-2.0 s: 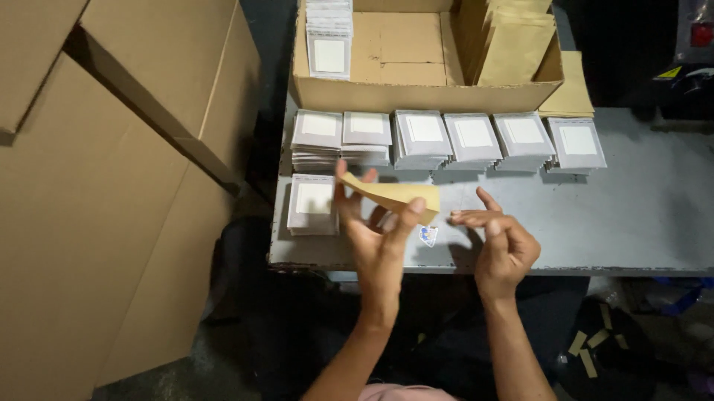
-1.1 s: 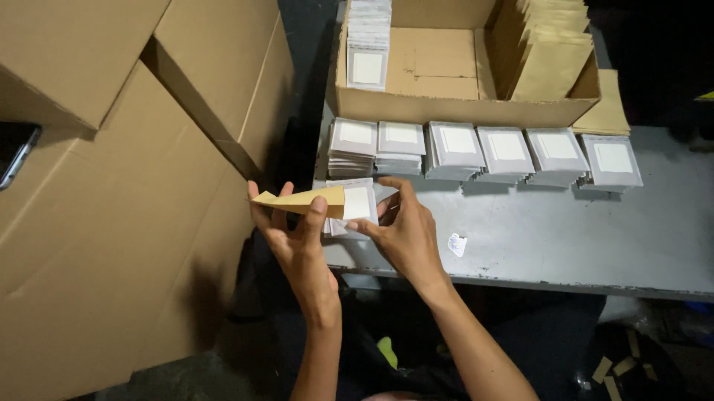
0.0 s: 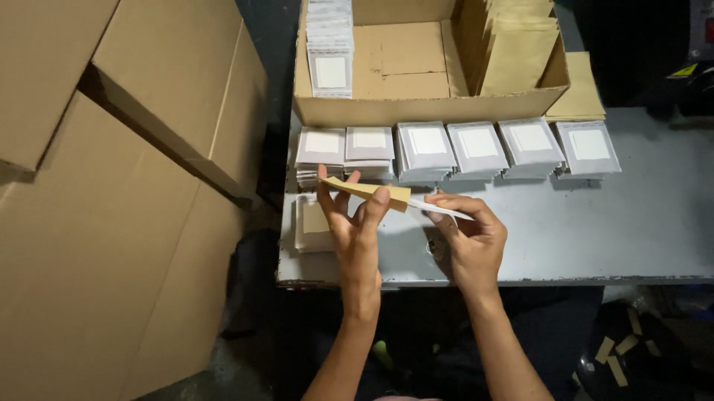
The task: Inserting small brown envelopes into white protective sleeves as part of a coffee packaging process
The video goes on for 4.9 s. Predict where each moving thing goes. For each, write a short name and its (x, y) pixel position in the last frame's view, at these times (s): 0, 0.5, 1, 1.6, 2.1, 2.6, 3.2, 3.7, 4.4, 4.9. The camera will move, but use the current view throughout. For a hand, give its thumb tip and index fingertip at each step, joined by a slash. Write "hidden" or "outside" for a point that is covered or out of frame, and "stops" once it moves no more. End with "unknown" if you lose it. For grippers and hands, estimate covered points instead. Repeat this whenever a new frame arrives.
small brown envelope: (368, 193) (385, 198) (392, 202) (403, 205) (440, 194) (450, 208) (447, 199) (426, 190) (450, 204) (454, 216)
left hand: (388, 191)/(319, 170) (416, 199)/(335, 170) (422, 204)/(337, 174) (431, 204)/(345, 176) (408, 207)/(406, 206) (437, 225)/(430, 215) (419, 223)/(430, 219) (396, 214)/(400, 204) (432, 242)/(423, 216) (421, 207)/(430, 214)
right hand: (425, 212)/(436, 207) (422, 217)/(438, 210) (425, 218)/(441, 210) (433, 225)/(444, 191) (474, 205)/(524, 183) (485, 182)/(531, 151) (476, 189)/(455, 187) (439, 214)/(439, 197) (475, 195)/(455, 197) (485, 200)/(473, 211)

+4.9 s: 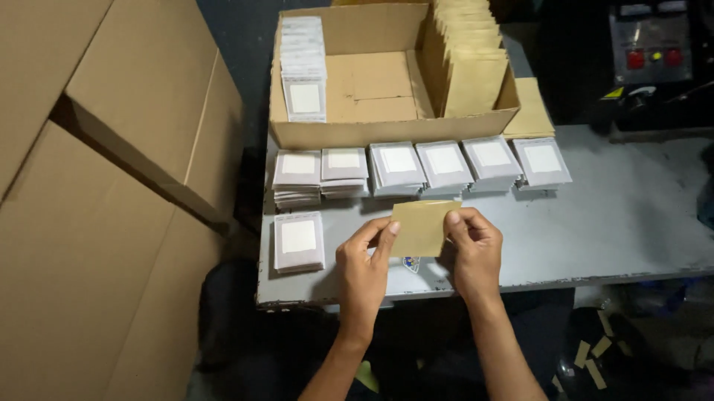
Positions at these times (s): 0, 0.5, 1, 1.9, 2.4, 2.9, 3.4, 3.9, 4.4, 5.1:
small brown envelope: (424, 228) (465, 182) (500, 66) (477, 86) stops
small brown envelope: (531, 109) (531, 109) (531, 109) (531, 109) (531, 109) (531, 109) (531, 109) (535, 103) (549, 89) (432, 211)
left hand: (393, 221)/(402, 228) (453, 178)/(453, 172) (482, 53)/(490, 50) (459, 89)/(464, 83) (466, 75)/(470, 60) (467, 83)/(468, 83) (454, 83)/(451, 64) (448, 146)/(439, 122) (433, 175)/(425, 149) (406, 227)/(398, 232)
right hand: (452, 213)/(442, 223) (510, 166)/(517, 164) (563, 37)/(564, 38) (522, 80)/(525, 66) (546, 73)/(546, 67) (545, 106)/(548, 91) (534, 121)/(561, 106) (544, 117)/(561, 102) (575, 103)/(578, 93) (447, 217)/(444, 213)

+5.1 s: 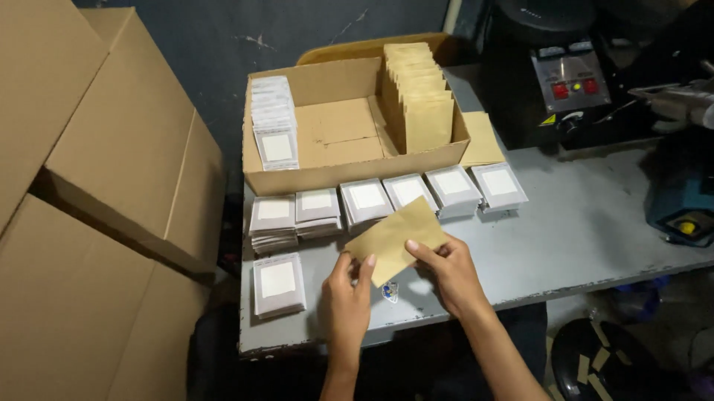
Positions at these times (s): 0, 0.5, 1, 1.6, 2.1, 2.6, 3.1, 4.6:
small brown envelope: (395, 241) (378, 251) (389, 269) (381, 267) (378, 266) (369, 263) (374, 262) (378, 259)
left hand: (370, 258)/(366, 264) (340, 265)/(346, 274) (347, 275)/(357, 261) (353, 273)/(347, 292) (352, 271)/(346, 293) (337, 268)/(334, 294) (340, 271)/(341, 294) (347, 272)/(324, 251)
right hand: (408, 245)/(406, 241) (411, 249)/(412, 244) (425, 254)/(414, 260) (412, 252)/(413, 257) (406, 258)/(406, 247) (405, 254)/(401, 232) (400, 262)/(408, 230) (430, 243)/(407, 246)

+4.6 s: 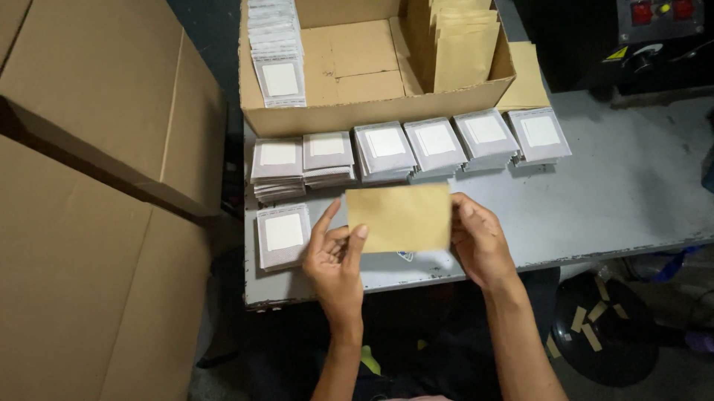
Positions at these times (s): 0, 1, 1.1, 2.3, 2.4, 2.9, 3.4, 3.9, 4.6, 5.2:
small brown envelope: (398, 218) (394, 217) (394, 216) (395, 220) (395, 219) (401, 216) (406, 223) (417, 216) (403, 237) (423, 214)
left hand: (363, 232)/(337, 207) (366, 230)/(361, 230) (363, 229)/(359, 229) (351, 233)/(355, 229) (350, 233)/(353, 227) (357, 231)/(363, 232) (358, 233)/(367, 234) (380, 236)/(369, 218) (365, 232)/(369, 224) (372, 239)/(362, 218)
right hand: (461, 203)/(433, 204) (434, 212)/(439, 204) (434, 211)/(438, 204) (427, 216)/(431, 223) (429, 215)/(429, 220) (429, 215)/(427, 215) (441, 212)/(426, 222) (461, 202)/(435, 200) (445, 208)/(424, 221) (477, 200)/(449, 203)

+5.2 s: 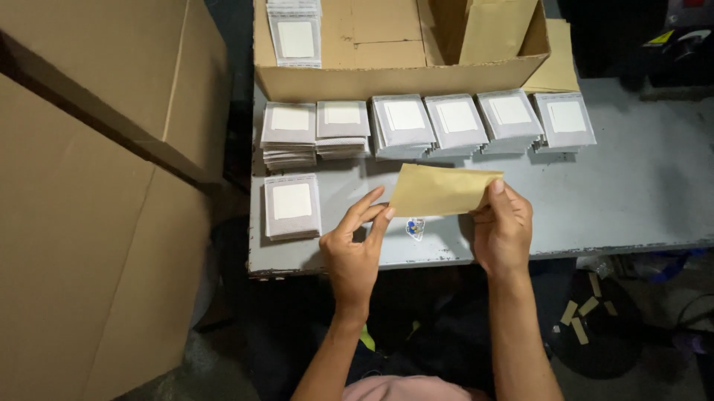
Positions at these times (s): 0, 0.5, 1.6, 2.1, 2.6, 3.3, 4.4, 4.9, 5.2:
small brown envelope: (444, 190) (394, 217) (193, 238) (182, 243) (225, 216) (320, 193) (366, 196) (427, 173) (464, 175)
white coffee filter sachet: (292, 203) (292, 203) (292, 203) (298, 205) (373, 194) (411, 204) hidden hidden hidden
left hand: (390, 212)/(381, 189) (410, 242)/(312, 196) (219, 236)/(135, 234) (202, 239)/(124, 249) (248, 212)/(168, 213) (352, 190)/(257, 176) (390, 201)/(307, 169) (367, 193)/(370, 185) (440, 219)/(425, 220)
right hand: (501, 180)/(470, 182) (416, 266)/(409, 225) (286, 228)/(313, 205) (275, 241)/(312, 183) (359, 203)/(366, 196) (390, 210)/(403, 205) (404, 214)/(422, 176) (458, 200)/(518, 185) (484, 171)/(569, 153)

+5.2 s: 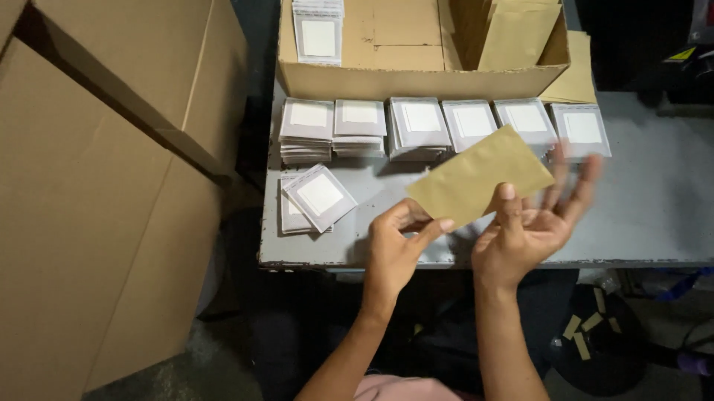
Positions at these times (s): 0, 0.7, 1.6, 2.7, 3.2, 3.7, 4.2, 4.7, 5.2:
small brown envelope: (480, 178) (455, 168) (469, 203) (503, 233) outside (592, 22) (577, 24) (566, 25) (579, 27)
left hand: (453, 221)/(438, 221) (418, 197)/(420, 193) (441, 217)/(435, 210) (458, 200)/(449, 196) outside (528, 16)/(531, 6) (515, 17)/(519, 5) (497, 30)/(501, 20) (547, 8)/outside
right hand: (501, 176)/(586, 161) (439, 211)/(464, 158) (494, 184)/(466, 188) (517, 194)/(503, 203) outside (604, 14)/outside (588, 13)/(593, 7) (581, 14)/(585, 1) (572, 74)/(607, 51)

